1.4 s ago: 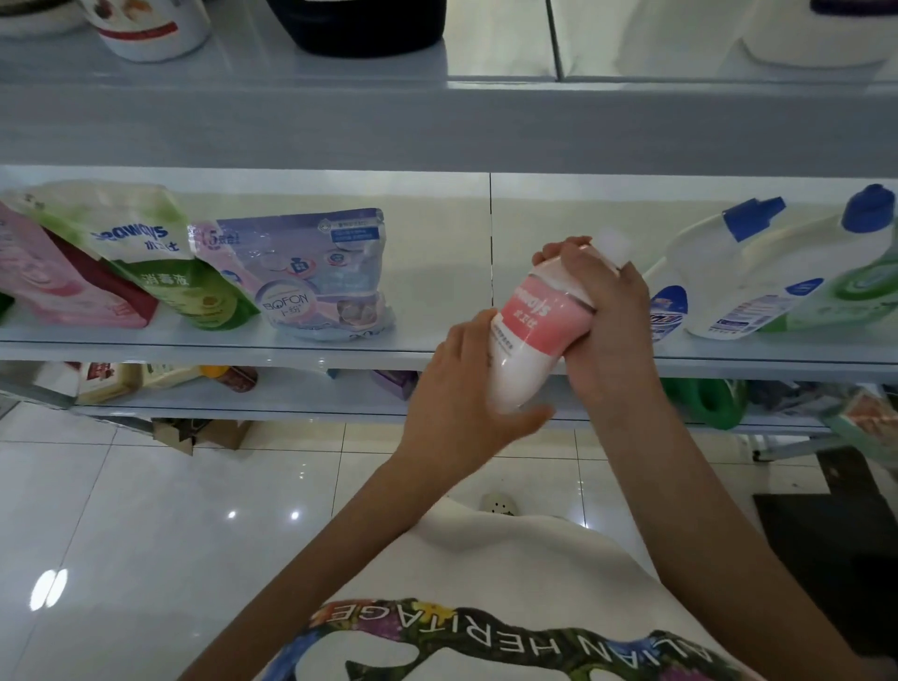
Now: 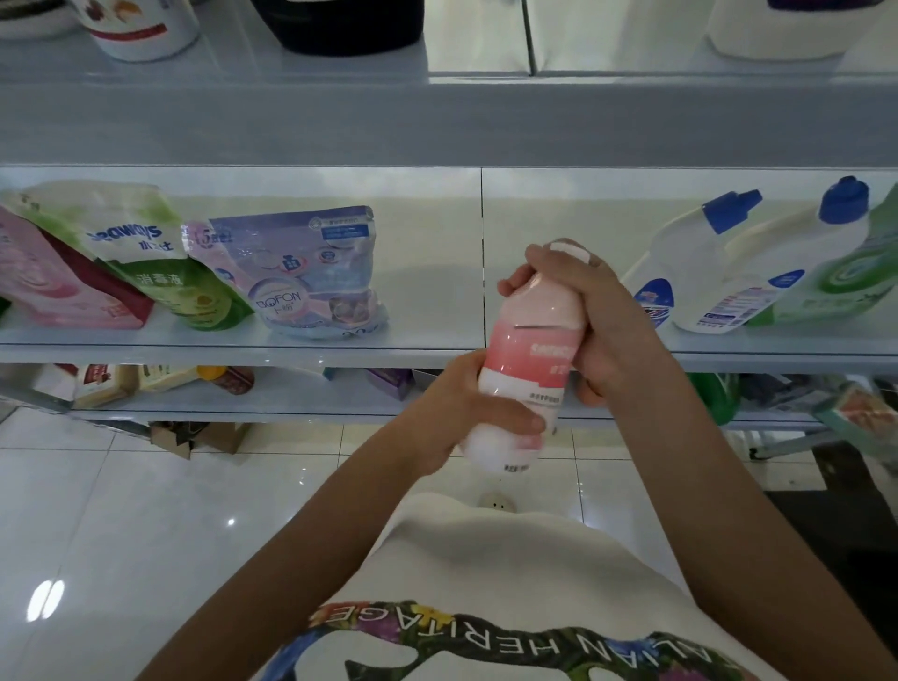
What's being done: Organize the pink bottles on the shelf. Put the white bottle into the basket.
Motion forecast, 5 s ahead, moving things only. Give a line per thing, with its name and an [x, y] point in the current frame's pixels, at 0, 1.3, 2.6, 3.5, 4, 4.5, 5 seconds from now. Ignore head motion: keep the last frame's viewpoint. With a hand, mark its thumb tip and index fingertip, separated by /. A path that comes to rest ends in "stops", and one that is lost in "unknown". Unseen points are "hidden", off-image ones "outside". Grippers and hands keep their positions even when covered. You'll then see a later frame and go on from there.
small pink and white bottle: [530, 358] [553, 319] [532, 290] [552, 295] stops
white cleaner bottle with blue cap: [676, 261] [676, 261] [676, 261] [744, 264] [839, 376] outside outside
left hand: [547, 427]/[551, 378] [553, 362]/[528, 331] [467, 398]/[483, 341] [589, 394]/[570, 335] [698, 420]/[685, 364] [839, 427]/[790, 337] [763, 419]/[777, 387]
right hand: [524, 257]/[539, 268] [566, 237]/[568, 251] [518, 317]/[569, 263] [639, 286]/[690, 227] [731, 349]/[726, 320] [864, 243]/[892, 252] outside

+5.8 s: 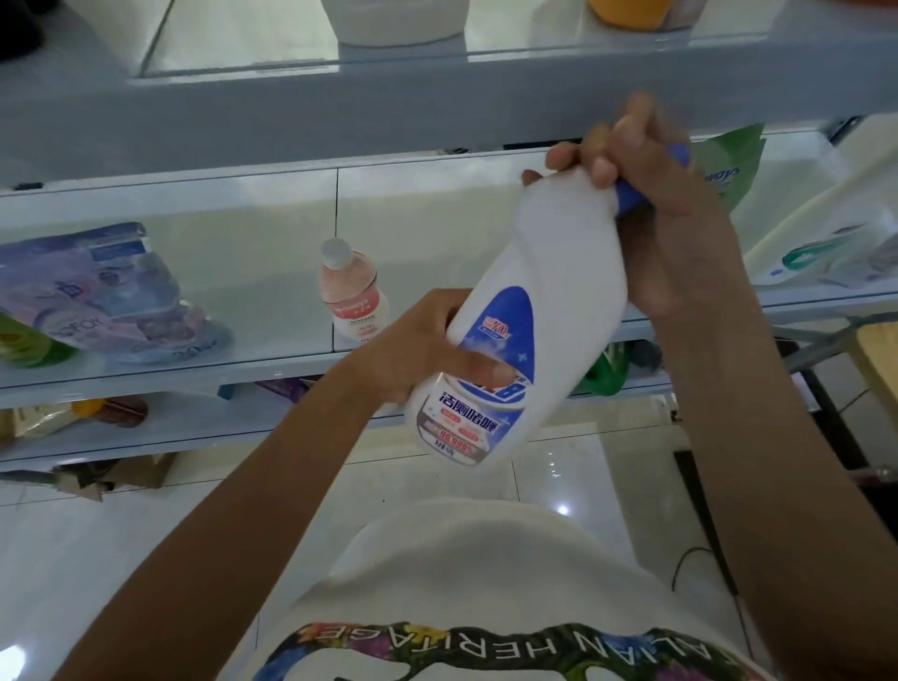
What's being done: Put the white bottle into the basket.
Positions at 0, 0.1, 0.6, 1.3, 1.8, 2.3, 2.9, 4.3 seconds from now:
white cleaner bottle with blue cap: [533, 320] [530, 336] [549, 340] [539, 315] [477, 274] [434, 266] [446, 260] [447, 259]
white cleaner bottle with blue cap: [569, 230] [569, 230] [569, 230] [569, 230] [569, 230] [569, 230] [565, 262] [592, 365]
blue bottle cap: [596, 172] [596, 172] [596, 172] [596, 172] [596, 172] [596, 172] [587, 193] [699, 282]
left hand: [520, 391]/[525, 336] [520, 392]/[531, 361] [502, 433]/[497, 342] [509, 398]/[489, 309] [478, 336]/[450, 282] [439, 310]/[417, 283] [451, 324]/[431, 312] [566, 392]/[563, 354]
right hand: [594, 126]/[613, 156] [543, 174]/[567, 170] [600, 244]/[606, 243] [571, 235]/[573, 241] [472, 334]/[491, 278] [552, 298]/[597, 265] [560, 220]/[585, 203] [702, 247]/[688, 237]

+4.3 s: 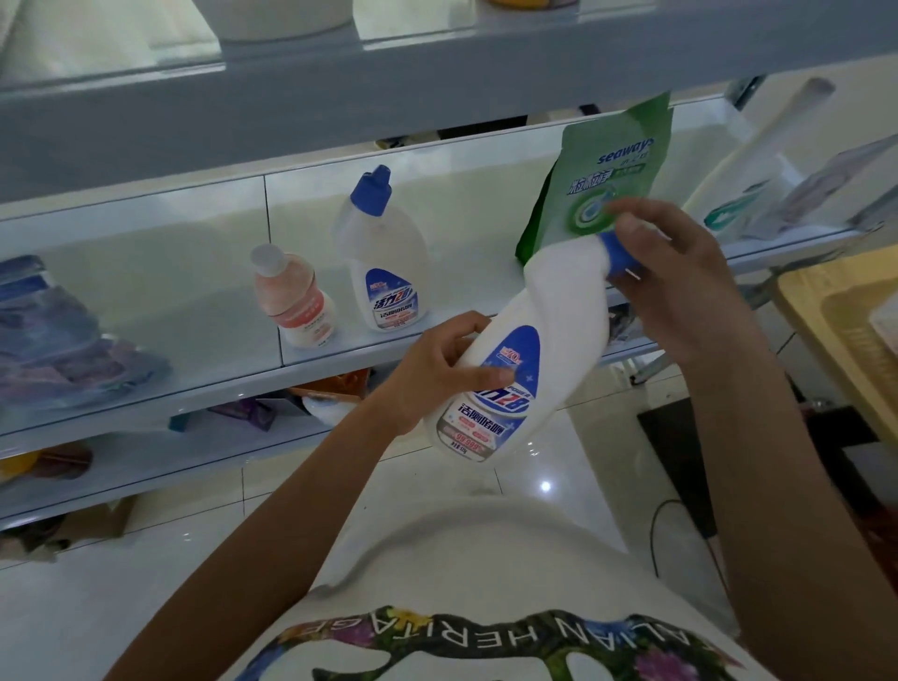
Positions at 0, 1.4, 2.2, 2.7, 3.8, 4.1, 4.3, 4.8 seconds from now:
white cleaner bottle with blue cap: [536, 344] [476, 346] [504, 355] [501, 379] outside outside outside outside
blue bottle cap: [620, 251] [657, 257] [637, 289] [637, 324] outside outside outside outside
left hand: [514, 374]/[508, 337] [460, 369]/[465, 337] [481, 372]/[488, 333] [479, 395]/[491, 356] outside outside outside outside
right hand: [618, 218]/[607, 209] [661, 286]/[676, 233] [638, 293]/[629, 289] [636, 306]/[630, 313] outside outside outside outside

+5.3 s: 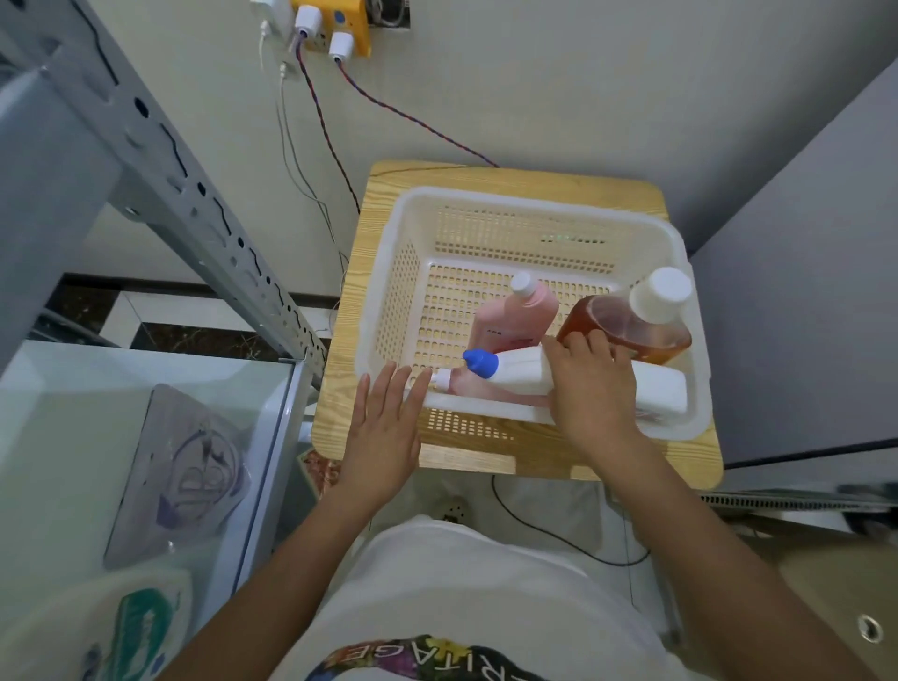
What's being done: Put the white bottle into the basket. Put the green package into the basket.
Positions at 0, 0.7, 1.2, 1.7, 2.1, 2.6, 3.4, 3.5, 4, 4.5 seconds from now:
white cleaner bottle with blue cap: [575, 379] outside stops
blue bottle cap: [481, 362] [479, 385] stops
left hand: [416, 437]/[421, 373] [419, 478]/[416, 408] outside outside outside outside outside outside outside outside
right hand: [562, 378]/[549, 332] [581, 450]/[564, 384] outside outside outside outside outside outside outside outside

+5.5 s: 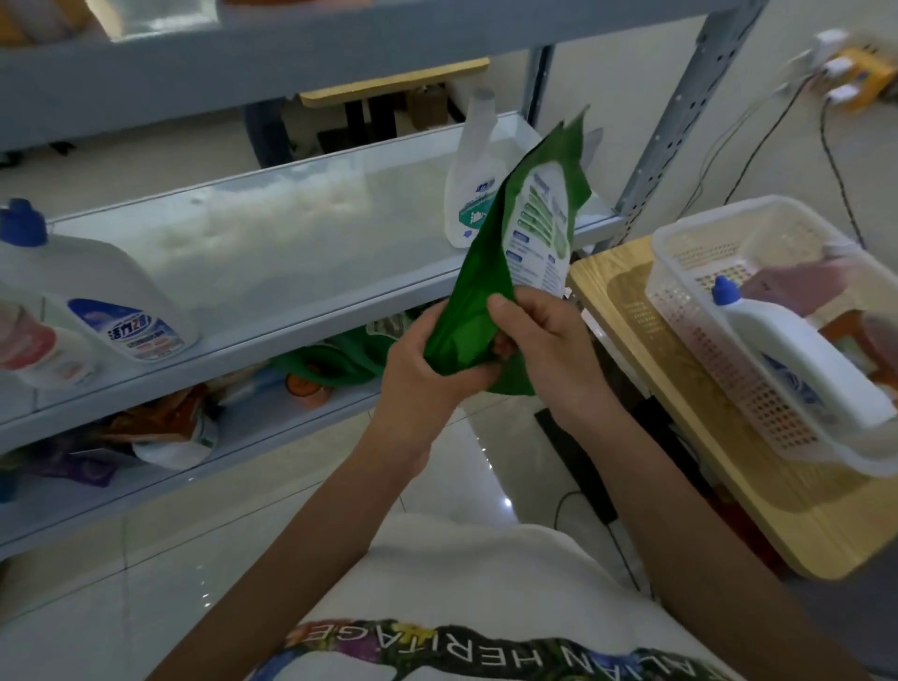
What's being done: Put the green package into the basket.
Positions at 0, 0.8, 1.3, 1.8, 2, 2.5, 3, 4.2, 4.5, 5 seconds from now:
green Seaways pouch: [516, 260] [459, 244] [418, 299] [436, 264] [416, 306] [449, 328] [491, 294] [550, 341] [544, 331] [627, 300]
left hand: [499, 369]/[476, 310] [483, 359]/[463, 301] [423, 340]/[426, 314] [412, 317]/[389, 319] [464, 292]/[457, 298] [418, 315]/[412, 334] [423, 339]/[437, 317] [472, 269]/[486, 286] [475, 266]/[453, 249] [613, 296]/[629, 270]
right hand: [491, 294]/[483, 331] [479, 327]/[479, 319] [465, 330]/[491, 275] [467, 351]/[501, 327] [467, 367]/[482, 351] [520, 289]/[500, 312] [512, 282]/[514, 307] [521, 410]/[543, 364] [531, 372]/[550, 351] [522, 369]/[563, 319]

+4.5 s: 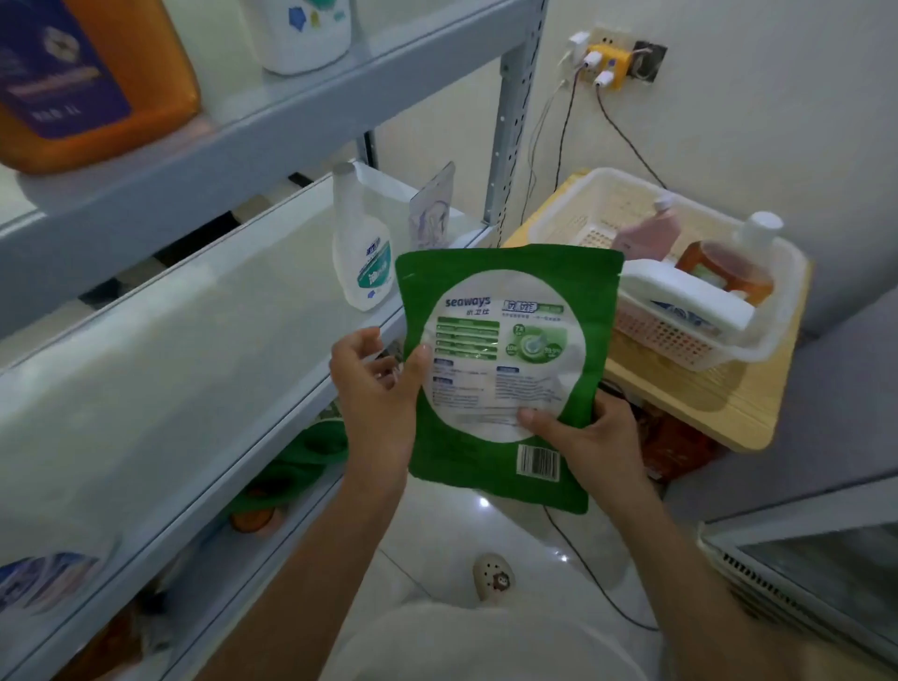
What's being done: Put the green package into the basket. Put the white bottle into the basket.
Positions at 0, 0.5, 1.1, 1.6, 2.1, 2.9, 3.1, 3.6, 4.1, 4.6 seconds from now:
green Seaways pouch: [502, 368] [549, 312] [667, 250] [695, 160] [569, 213] [592, 232] stops
white bottle with teal label: [361, 246] [361, 246] [361, 246] [361, 246] [361, 246] [361, 246] [361, 246] [361, 246] [361, 246] [359, 266]
left hand: [427, 344]/[395, 334] [556, 320]/[559, 293] [678, 182]/[712, 164] [572, 191]/[564, 179] [547, 230]/[546, 209] [498, 347]/[467, 339] [457, 392]/[417, 376] [368, 425]/[324, 406] [358, 394]/[314, 367] [369, 400]/[313, 369]
right hand: [519, 417]/[529, 391] [503, 413]/[516, 351] [733, 257]/[729, 210] [682, 152]/[712, 137] [588, 228]/[584, 238] [539, 339]/[535, 315] [509, 353]/[494, 339] [414, 354]/[403, 315] [376, 269]/[377, 201] [359, 291]/[354, 246]

